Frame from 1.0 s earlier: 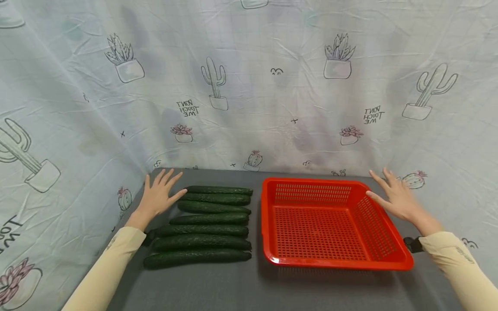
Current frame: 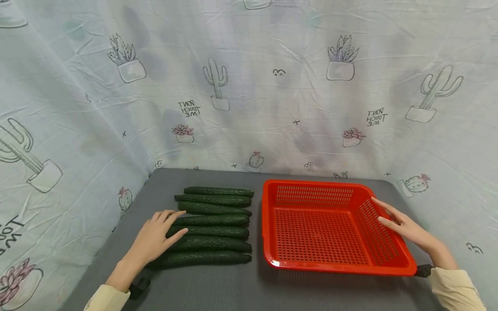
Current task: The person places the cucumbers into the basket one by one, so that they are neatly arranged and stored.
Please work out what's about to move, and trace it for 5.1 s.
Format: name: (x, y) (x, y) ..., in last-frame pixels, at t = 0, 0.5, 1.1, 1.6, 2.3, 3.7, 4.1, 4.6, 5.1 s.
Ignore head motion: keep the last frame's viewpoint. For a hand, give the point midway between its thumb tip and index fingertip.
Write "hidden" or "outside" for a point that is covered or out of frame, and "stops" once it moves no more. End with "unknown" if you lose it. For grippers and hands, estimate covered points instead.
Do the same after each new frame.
green cucumber: (198, 257) (198, 257) (198, 257) (197, 256) (194, 248) (211, 207) (233, 200) (257, 196) (273, 191)
left hand: (182, 224) (184, 250) (184, 265) (181, 261) (180, 252) (195, 207) (219, 200) (247, 197) (266, 190)

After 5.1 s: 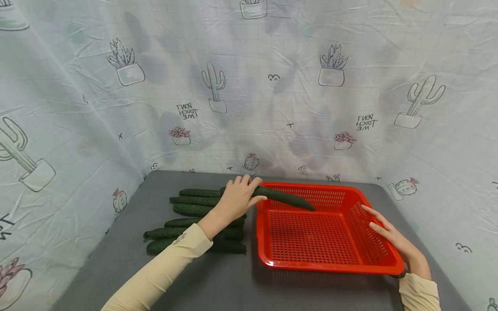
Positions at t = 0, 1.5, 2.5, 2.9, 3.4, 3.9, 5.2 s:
green cucumber: (268, 193) (307, 196) (306, 210) (305, 214) stops
left hand: (261, 192) (303, 193) (298, 209) (295, 213) (295, 210) (302, 204) (288, 208)

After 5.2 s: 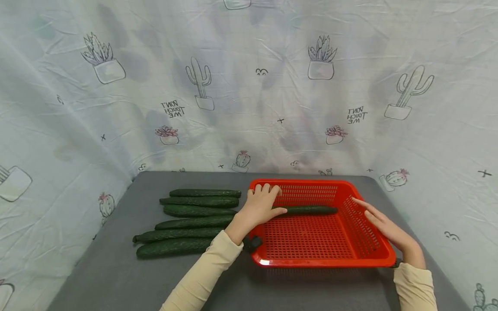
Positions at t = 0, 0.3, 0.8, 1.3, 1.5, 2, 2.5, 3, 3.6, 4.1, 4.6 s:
green cucumber: (187, 246) (187, 246) (187, 246) (187, 246) (187, 246) (187, 246) (187, 246) (190, 244) (193, 242) (201, 233) (204, 219)
left hand: (281, 205) (269, 212) (250, 219) (235, 226) (229, 228) (208, 240) (193, 247) (189, 248) (188, 248) (189, 237) (191, 223)

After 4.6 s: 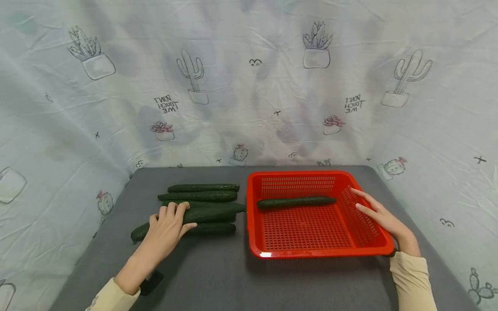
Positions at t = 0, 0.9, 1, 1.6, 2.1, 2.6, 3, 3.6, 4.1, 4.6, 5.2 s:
green cucumber: (191, 216) (224, 200) (231, 199) (255, 201) (277, 197) (293, 196) (301, 194) (305, 198) (301, 201) (299, 206) (299, 207)
left hand: (188, 218) (230, 202) (234, 201) (259, 202) (282, 198) (297, 196) (303, 194) (308, 196) (303, 200) (300, 205) (302, 205)

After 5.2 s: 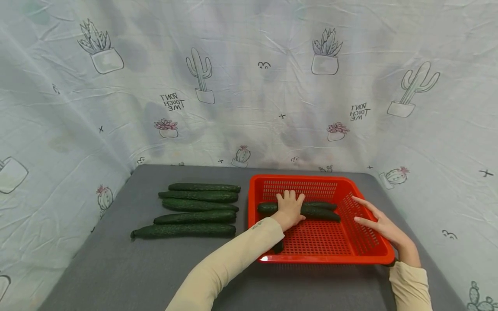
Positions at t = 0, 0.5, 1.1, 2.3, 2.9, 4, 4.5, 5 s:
left hand: (303, 209) (305, 207) (308, 193) (277, 198) (247, 208) (199, 230) (191, 234) (189, 236)

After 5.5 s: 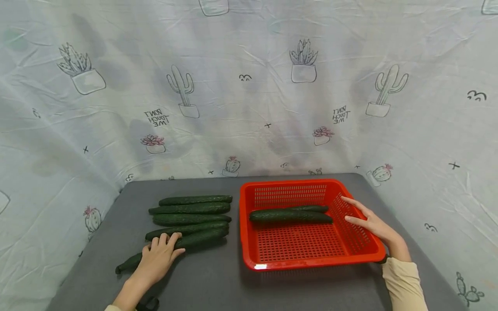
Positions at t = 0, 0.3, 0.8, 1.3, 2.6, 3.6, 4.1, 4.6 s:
green cucumber: (176, 244) (172, 237) (176, 227) (190, 215) (237, 205) (282, 209) (294, 211) (298, 212)
left hand: (180, 246) (177, 236) (182, 224) (197, 214) (249, 206) (291, 206) (303, 209) (306, 211)

